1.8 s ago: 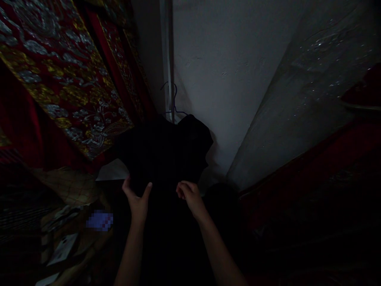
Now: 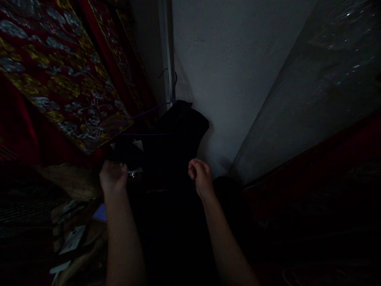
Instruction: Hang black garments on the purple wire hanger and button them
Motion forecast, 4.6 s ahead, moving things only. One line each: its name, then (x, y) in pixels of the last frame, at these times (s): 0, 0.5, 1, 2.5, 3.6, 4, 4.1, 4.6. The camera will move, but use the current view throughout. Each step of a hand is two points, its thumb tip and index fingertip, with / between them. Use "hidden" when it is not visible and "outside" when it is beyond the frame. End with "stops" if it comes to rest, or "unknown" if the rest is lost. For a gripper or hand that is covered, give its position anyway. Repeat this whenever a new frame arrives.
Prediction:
black short-sleeved garment: (170, 199) (178, 233) (180, 212) (180, 200) (188, 191) (183, 191) (183, 189) (198, 192)
purple wire hanger: (168, 113) (168, 113) (168, 113) (185, 112) (176, 113) (174, 114) (175, 115) (177, 106)
left hand: (109, 156)/(111, 163) (176, 166)/(176, 166) (175, 197)/(178, 193) (145, 133)/(147, 136) (151, 120)/(157, 118) (137, 120)/(137, 117) (138, 121)/(139, 123) (162, 93)/(174, 102)
right hand: (192, 160)/(189, 168) (171, 174)/(168, 167) (189, 150)/(196, 155) (208, 127)/(219, 137) unknown

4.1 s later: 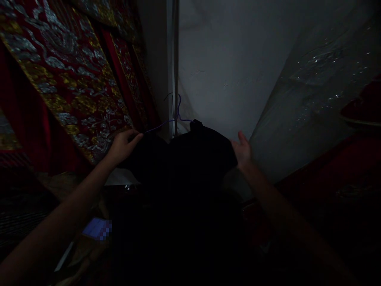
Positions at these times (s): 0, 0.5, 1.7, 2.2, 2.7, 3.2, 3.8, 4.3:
black short-sleeved garment: (182, 203) (196, 205) (178, 206) (184, 208) (171, 207) (174, 209) (176, 212) (175, 208)
left hand: (143, 133)/(143, 135) (168, 113)/(177, 119) (161, 163)/(154, 153) (163, 164)/(157, 166) (173, 181)/(166, 183) (175, 181)/(167, 181) (172, 197)/(173, 199) (177, 185)/(177, 181)
right hand: (232, 129)/(214, 137) (229, 151)/(214, 146) (221, 139)/(217, 138) (221, 155)/(225, 151) (173, 183)/(171, 195) (176, 187)/(176, 194) (170, 185)/(170, 192) (174, 133)/(176, 140)

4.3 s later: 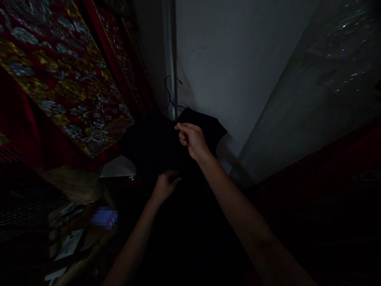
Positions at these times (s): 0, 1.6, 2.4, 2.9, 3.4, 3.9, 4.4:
black short-sleeved garment: (179, 199) (169, 195) (183, 229) (189, 207) (176, 204) (176, 208) (167, 207)
left hand: (180, 176)/(179, 172) (118, 165)/(118, 169) (173, 171)/(175, 170) (167, 187)/(170, 186) (141, 152)/(134, 158) (142, 153)/(129, 160) (123, 149)/(120, 149)
right hand: (175, 121)/(176, 128) (175, 160)/(175, 164) (180, 181)/(173, 179) (201, 128)/(194, 121) (198, 134)/(198, 137) (199, 136)/(200, 140) (196, 138)/(196, 140)

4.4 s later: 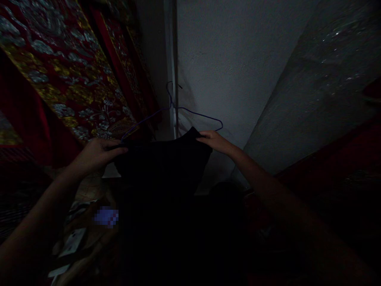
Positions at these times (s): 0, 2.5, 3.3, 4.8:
black short-sleeved garment: (168, 207) (161, 210) (181, 194) (184, 203)
purple wire hanger: (173, 122) (154, 151) (177, 119) (177, 119)
left hand: (126, 150)/(123, 150) (175, 132)/(179, 127) (157, 174)/(150, 167) (181, 184)/(181, 185)

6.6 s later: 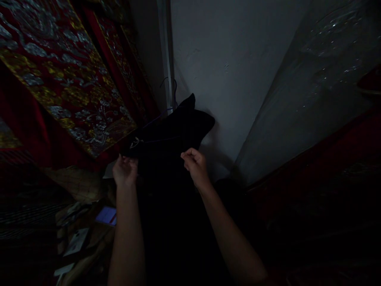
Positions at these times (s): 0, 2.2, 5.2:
black short-sleeved garment: (170, 195) (188, 216) (203, 198)
left hand: (121, 148)/(123, 157) (153, 189)/(149, 191) (161, 108)/(176, 123)
right hand: (183, 154)/(186, 160) (217, 147)/(214, 143) (234, 183)/(208, 161)

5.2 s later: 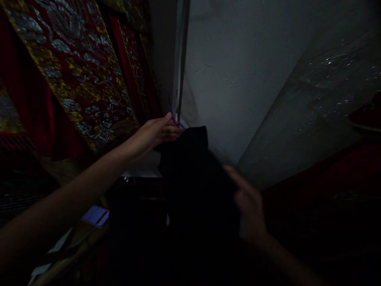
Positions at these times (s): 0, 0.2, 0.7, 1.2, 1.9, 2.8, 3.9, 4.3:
black short-sleeved garment: (199, 207) (166, 221) (160, 198) (174, 200) (174, 206) (175, 209) (170, 201) (160, 203)
purple wire hanger: (179, 133) (165, 161) (150, 134) (177, 124) stops
left hand: (169, 114)/(180, 130) (167, 155)/(170, 155) (135, 120)/(133, 116) (164, 165)/(173, 154) (176, 186)/(171, 176) (176, 192)/(178, 192) (162, 122)/(162, 124) (120, 162)/(119, 163)
right hand: (232, 195)/(208, 170) (188, 215)/(174, 199) (206, 126)/(203, 127) (228, 136)/(222, 136) (177, 182)/(180, 178) (179, 169)/(176, 176) (178, 152)/(178, 158) (176, 176)/(174, 183)

